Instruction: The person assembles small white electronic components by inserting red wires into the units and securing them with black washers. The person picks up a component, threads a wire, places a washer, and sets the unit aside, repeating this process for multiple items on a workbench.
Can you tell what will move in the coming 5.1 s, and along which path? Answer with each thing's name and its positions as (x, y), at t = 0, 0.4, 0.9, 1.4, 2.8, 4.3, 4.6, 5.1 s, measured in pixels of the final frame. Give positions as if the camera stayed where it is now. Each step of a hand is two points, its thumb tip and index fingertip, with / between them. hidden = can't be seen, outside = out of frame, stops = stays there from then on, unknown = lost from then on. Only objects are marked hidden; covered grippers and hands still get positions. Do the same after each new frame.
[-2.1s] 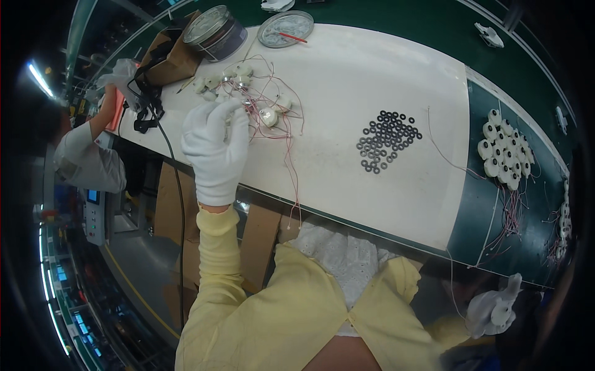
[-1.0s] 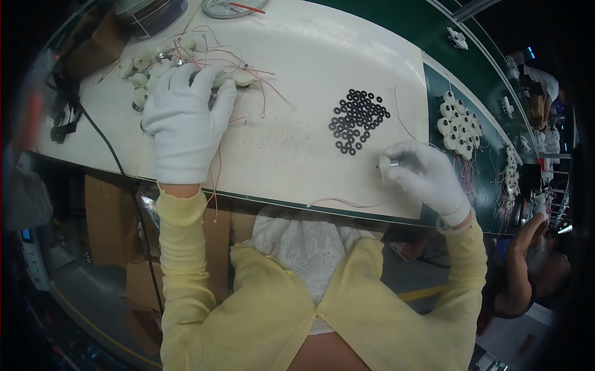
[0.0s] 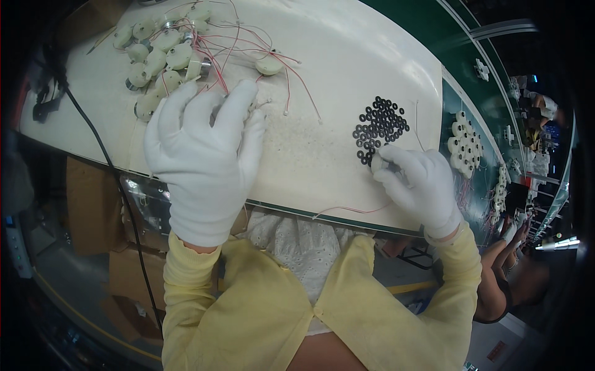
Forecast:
white motor with red wires: (380, 165) (389, 191) (387, 192) (406, 195) hidden hidden hidden hidden
white motor with red wires: hidden hidden hidden hidden (237, 159) (404, 219) (394, 185) (398, 166)
white motor with red wires: (270, 64) (270, 64) (270, 64) (270, 64) (270, 64) (286, 77) (320, 98) (280, 165)
left hand: (246, 117)/(247, 85) (242, 117)/(256, 80) (274, 128)/(295, 96) (259, 121)/(277, 88) (239, 164)/(222, 124) (288, 79)/(266, 69) (317, 104)/(314, 87) (289, 148)/(278, 149)
right hand: (377, 175)/(383, 158) (387, 194)/(393, 185) (389, 200)/(393, 185) (406, 206)/(419, 185) (481, 185)/(484, 173) (417, 222)/(401, 196) (398, 188)/(398, 167) (404, 166)/(400, 146)

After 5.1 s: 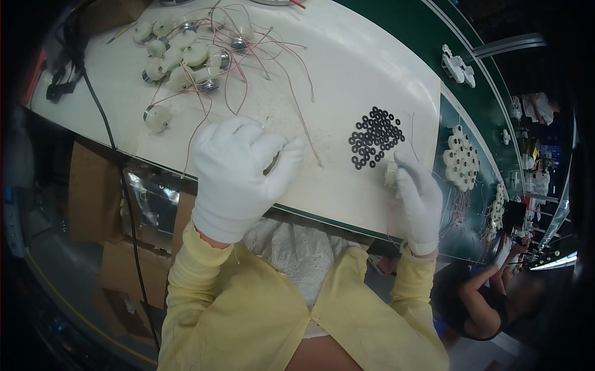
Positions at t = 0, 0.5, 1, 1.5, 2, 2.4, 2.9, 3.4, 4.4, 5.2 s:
white motor with red wires: (392, 174) (383, 168) (389, 193) (400, 179) (395, 204) (461, 203) (463, 190) hidden hidden hidden
white motor with red wires: (276, 162) (273, 163) (273, 161) (275, 164) (265, 164) (258, 164) (250, 165) (305, 165) (402, 170) (384, 154)
white motor with red wires: (157, 118) (157, 118) (157, 118) (157, 118) (157, 118) (157, 118) (157, 118) (157, 118) (251, 159) (261, 159)
left hand: (287, 149)/(276, 148) (290, 157)/(280, 151) (285, 155)/(282, 145) (282, 148)/(277, 144) (273, 145)/(268, 141) (259, 148)/(258, 142) (228, 143)/(234, 135) (434, 244)/(444, 228) (263, 157)/(267, 126) (263, 161)/(265, 133)
right hand: (398, 174)/(395, 156) (384, 161)/(389, 154) (383, 204)/(396, 184) (405, 208)/(401, 187) (386, 213)/(400, 191) (452, 208)/(465, 190) (458, 199)/(472, 185) (439, 241)/(379, 182) (399, 176)/(403, 154) (392, 171)/(394, 147)

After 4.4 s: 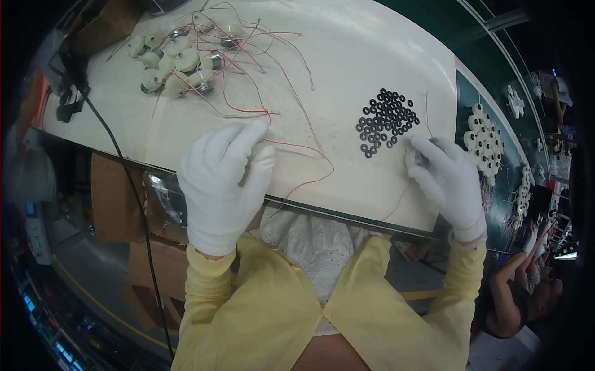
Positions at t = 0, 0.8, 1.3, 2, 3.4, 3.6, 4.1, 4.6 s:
white motor with red wires: (415, 158) (398, 144) (405, 170) (418, 170) (488, 185) stops
white motor with red wires: (253, 156) (265, 154) (264, 156) (255, 154) (237, 147) (240, 151) (323, 180) (399, 209)
left hand: (267, 152)/(265, 121) (269, 156)/(266, 127) (270, 159)/(269, 126) (267, 154)/(264, 126) (242, 144)/(238, 120) (249, 147)/(245, 123) (413, 251)/(414, 250) (276, 30)/(271, 17)
right hand: (417, 164)/(419, 139) (408, 157)/(409, 132) (412, 188)/(415, 165) (420, 196)/(416, 174) (471, 189)/(489, 177) (473, 190)/(481, 184) (467, 226)/(438, 194) (422, 197)/(389, 181)

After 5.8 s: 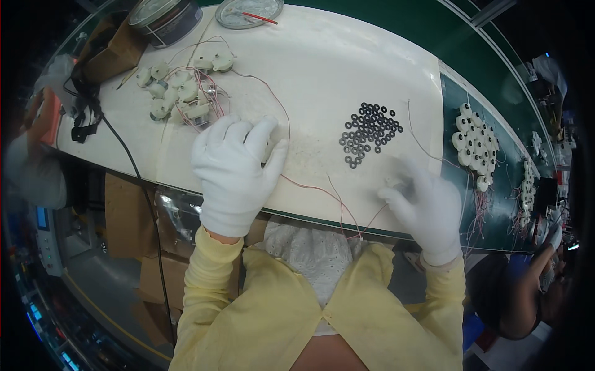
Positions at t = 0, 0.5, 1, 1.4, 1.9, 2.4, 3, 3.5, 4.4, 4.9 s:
white motor with red wires: (400, 185) (401, 163) (393, 153) (403, 178) (397, 180) (426, 195) (466, 175) (467, 175) (472, 183) (474, 185)
white motor with red wires: (267, 148) (259, 167) (267, 159) (265, 159) (257, 155) (252, 157) (245, 156) (243, 154) (237, 154) (236, 161)
left hand: (274, 145)/(267, 119) (272, 155)/(255, 132) (274, 156)/(258, 128) (271, 157)/(256, 130) (270, 153)/(256, 131) (264, 153)/(251, 132) (259, 153)/(247, 133) (256, 153)/(245, 131) (248, 152)/(237, 131) (244, 157)/(234, 134)
right hand: (388, 191)/(402, 165) (400, 168)/(399, 147) (400, 163)/(390, 141) (418, 188)/(403, 173) (406, 185)/(401, 171) (440, 191)/(442, 176) (457, 186)/(471, 171) (456, 176)/(469, 172) (467, 183)/(479, 182) (465, 193)/(480, 186)

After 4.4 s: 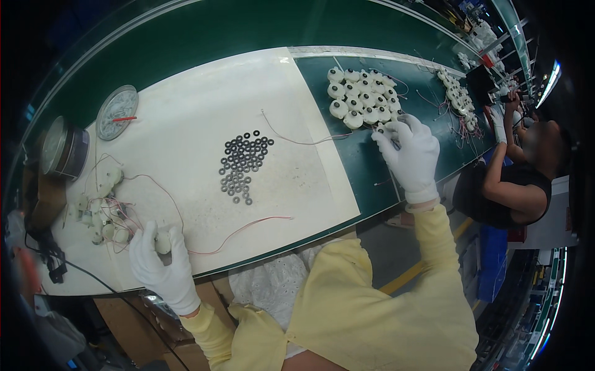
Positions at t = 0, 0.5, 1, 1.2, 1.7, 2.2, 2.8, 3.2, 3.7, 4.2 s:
white motor with red wires: (163, 241) (164, 247) (164, 249) (168, 255) (221, 243) (295, 223) (318, 182) (287, 164) (264, 156) (278, 170)
white motor with red wires: (113, 174) (113, 174) (113, 174) (113, 174) (113, 174) (145, 196) (198, 226) (207, 231) stops
left hand: (172, 234)/(151, 225) (171, 240)/(149, 229) (171, 240)/(149, 230) (176, 249)/(154, 239) (292, 245)/(294, 244) (128, 164)/(120, 167) (208, 220)/(195, 212) (216, 225)/(203, 221) stops
right hand: (380, 137)/(391, 128) (386, 147)/(396, 130) (385, 146)/(394, 139) (382, 142)/(391, 139) (342, 181)/(262, 177) (306, 174)/(278, 224) (324, 182)/(310, 165) (297, 172)/(291, 150) (288, 163)/(267, 146) (312, 168)/(286, 165)

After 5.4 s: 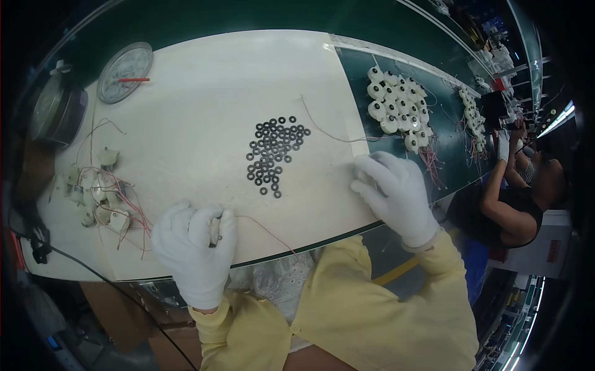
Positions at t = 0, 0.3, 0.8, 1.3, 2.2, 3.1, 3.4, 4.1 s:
white motor with red wires: (364, 173) (403, 139) (399, 149) (399, 149) hidden hidden hidden hidden
white motor with red wires: (216, 230) (216, 227) (278, 219) (343, 208) (276, 194) (308, 204) (314, 206) (344, 205)
white motor with red wires: (109, 158) (109, 158) (109, 158) (114, 155) (204, 229) (207, 229) (201, 231) (192, 229)
left hand: (219, 214)/(210, 212) (217, 214)/(209, 208) (356, 265)/(339, 268) (117, 148)/(107, 152) (219, 215)/(181, 185) (213, 217)/(196, 209) (210, 216)/(193, 210) (205, 215)/(190, 210)
right hand: (358, 187)/(358, 164) (394, 148)/(397, 130) (336, 231)/(350, 190) (338, 198)/(342, 185) (307, 196)/(293, 170) (328, 207)/(328, 198) (332, 206)/(323, 197) (351, 215)/(345, 187)

